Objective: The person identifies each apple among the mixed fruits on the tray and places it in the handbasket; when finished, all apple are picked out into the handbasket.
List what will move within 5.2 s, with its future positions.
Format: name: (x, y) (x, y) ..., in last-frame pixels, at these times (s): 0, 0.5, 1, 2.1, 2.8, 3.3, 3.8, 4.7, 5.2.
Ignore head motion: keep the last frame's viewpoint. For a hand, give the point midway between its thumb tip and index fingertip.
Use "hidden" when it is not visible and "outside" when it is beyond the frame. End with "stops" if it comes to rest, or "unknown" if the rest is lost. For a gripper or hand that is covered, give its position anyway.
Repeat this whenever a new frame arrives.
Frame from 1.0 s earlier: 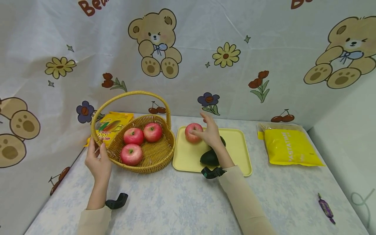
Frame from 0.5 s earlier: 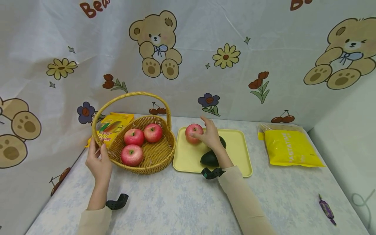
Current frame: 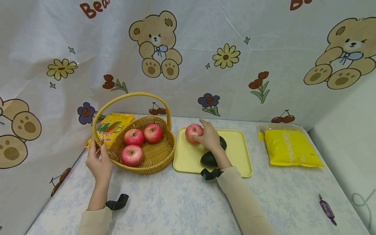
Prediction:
red apple: (194, 134) (194, 134) (194, 133) (196, 126) (190, 124) (175, 131) (159, 140) (153, 147) (152, 148)
right hand: (198, 128) (197, 130) (197, 131) (199, 125) (192, 123) (177, 129) (161, 139) (154, 146) (154, 147)

